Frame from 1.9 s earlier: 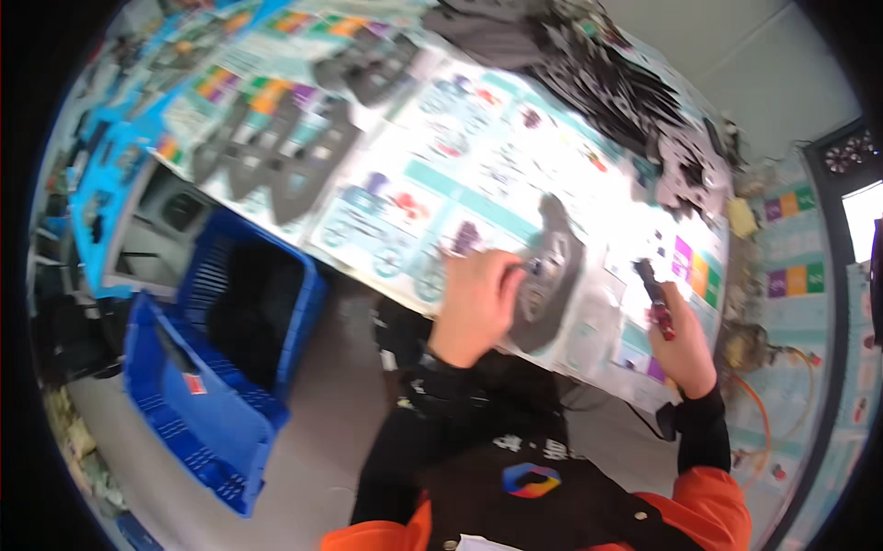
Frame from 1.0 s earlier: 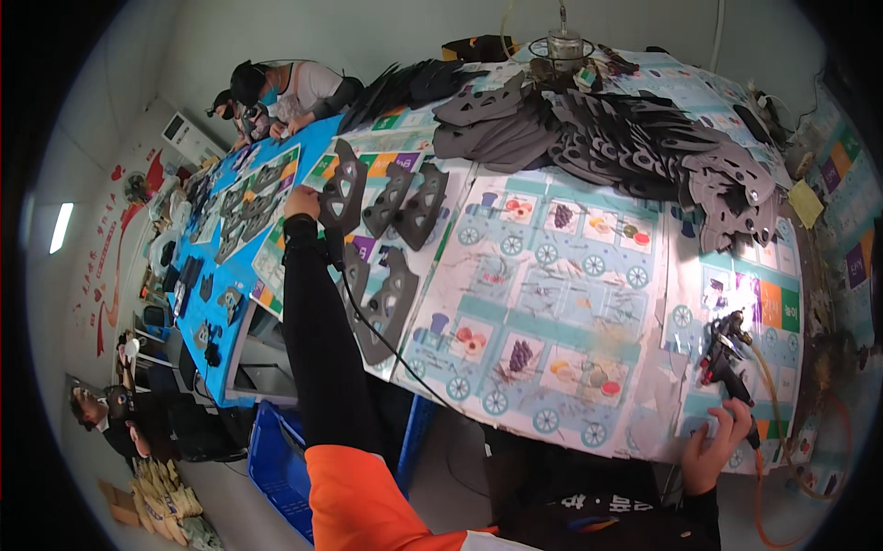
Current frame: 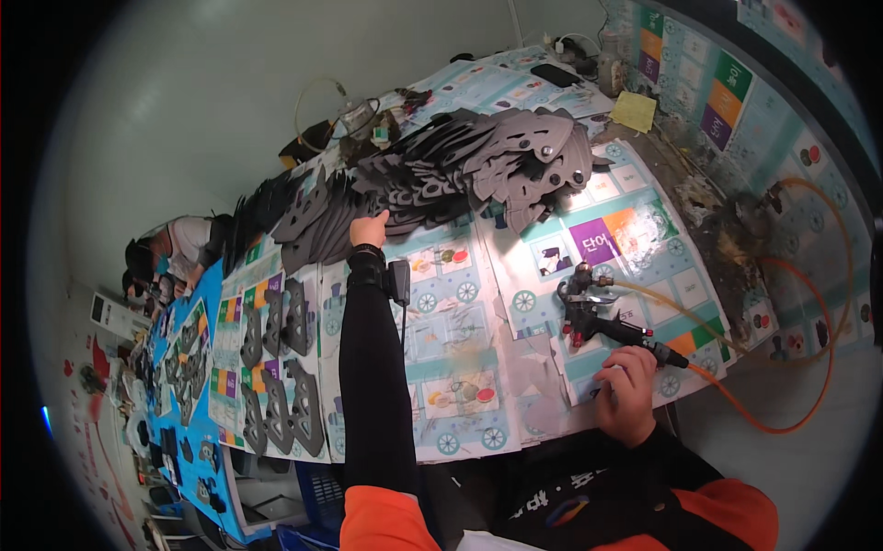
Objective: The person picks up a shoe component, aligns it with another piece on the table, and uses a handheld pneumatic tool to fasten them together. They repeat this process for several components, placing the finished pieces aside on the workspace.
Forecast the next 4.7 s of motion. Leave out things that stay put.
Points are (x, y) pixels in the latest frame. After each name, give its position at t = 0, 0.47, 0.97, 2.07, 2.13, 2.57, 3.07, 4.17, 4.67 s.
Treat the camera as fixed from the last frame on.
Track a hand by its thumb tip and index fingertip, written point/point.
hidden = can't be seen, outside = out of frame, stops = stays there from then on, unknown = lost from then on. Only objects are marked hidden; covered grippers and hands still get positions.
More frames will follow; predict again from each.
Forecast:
gray shoe panel with cutouts: hidden (322, 214) (464, 383) stops
black and red pneumatic spray gun: (586, 311) (586, 311) (584, 303) (499, 408) (500, 406) (491, 416) (502, 404) (493, 373) (492, 359)
left hand: (390, 212)/(383, 221) (310, 227)/(306, 227) (429, 407)/(424, 397) (446, 400)/(434, 396) stops
right hand: (610, 387)/(603, 378) (613, 388)/(606, 379) (609, 328)/(599, 286) (525, 421)/(515, 409) (525, 421)/(516, 406) (518, 429)/(510, 412) (528, 422)/(508, 392) (521, 388)/(515, 384) (523, 376)/(517, 372)

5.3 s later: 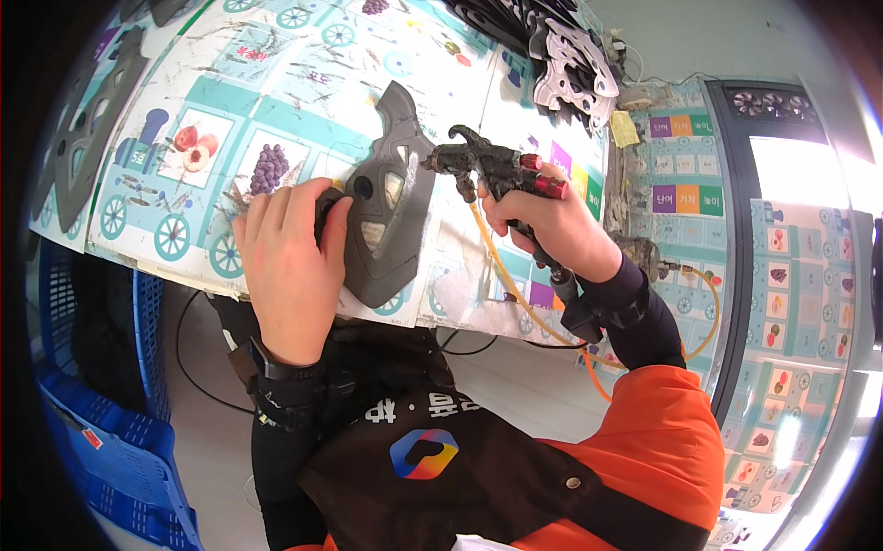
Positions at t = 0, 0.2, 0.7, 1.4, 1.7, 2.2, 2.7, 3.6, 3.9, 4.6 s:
gray shoe panel with cutouts: (392, 196) (392, 195) (392, 195) (389, 195) (389, 196) (387, 197) (388, 197) (389, 198) (386, 198) (369, 187)
black and red pneumatic spray gun: (493, 167) (493, 160) (484, 152) (485, 182) (480, 180) (464, 184) (464, 224) (443, 243) (447, 266) (536, 195)
right hand: (495, 224)/(502, 226) (498, 219)/(502, 222) (498, 223)/(498, 214) (504, 246)/(497, 242) (492, 233)/(482, 223) (479, 233)/(466, 221) (482, 262)/(462, 248) (459, 275)/(445, 263) (463, 298)/(446, 276) (529, 223)/(545, 185)

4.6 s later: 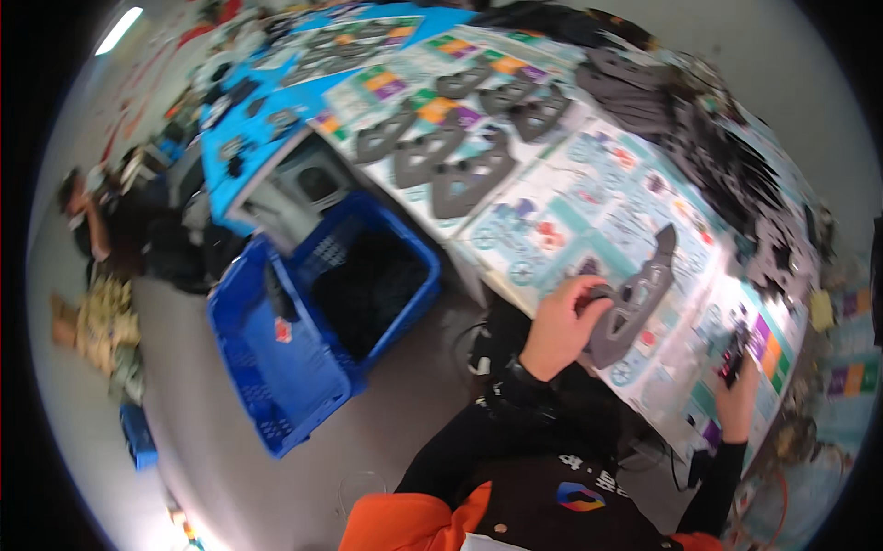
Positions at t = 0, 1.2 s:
left hand: (605, 303)/(600, 282) (580, 284)/(580, 281)
right hand: (725, 380)/(743, 349) (674, 392)/(678, 377)

